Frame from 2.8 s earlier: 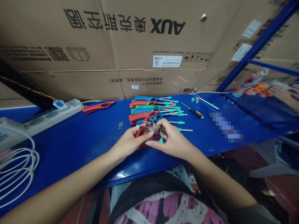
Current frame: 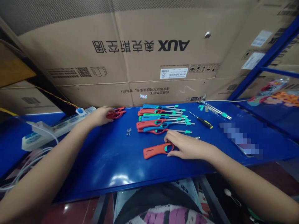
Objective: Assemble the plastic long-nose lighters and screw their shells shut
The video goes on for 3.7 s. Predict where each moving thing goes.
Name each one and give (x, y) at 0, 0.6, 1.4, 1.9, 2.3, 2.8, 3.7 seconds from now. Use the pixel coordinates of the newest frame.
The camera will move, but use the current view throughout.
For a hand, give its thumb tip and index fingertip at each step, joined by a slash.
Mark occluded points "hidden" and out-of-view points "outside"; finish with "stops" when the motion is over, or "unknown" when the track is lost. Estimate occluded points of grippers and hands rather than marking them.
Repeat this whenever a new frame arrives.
red long-nose lighter shell: (114, 114) (110, 119) stops
red long-nose lighter with green trigger: (160, 150) (159, 149) (159, 151) (161, 150) (160, 144) (158, 146) (155, 144)
left hand: (115, 119)/(116, 114) (160, 154)/(161, 147) (161, 155)/(163, 148) (161, 155)/(163, 147) (161, 148)/(160, 140) (159, 150)/(155, 146) unknown
right hand: (168, 156)/(168, 146) (166, 154)/(164, 147) (163, 158)/(165, 148) (165, 157)/(167, 146) (173, 144)/(174, 146) (172, 143)/(171, 144) (162, 152)/(157, 141)

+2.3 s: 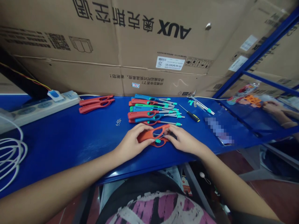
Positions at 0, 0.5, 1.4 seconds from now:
left hand: (154, 139)/(153, 131) (152, 140)/(147, 137) unknown
right hand: (165, 135)/(166, 136) (165, 134)/(163, 135) (155, 143)/(150, 131)

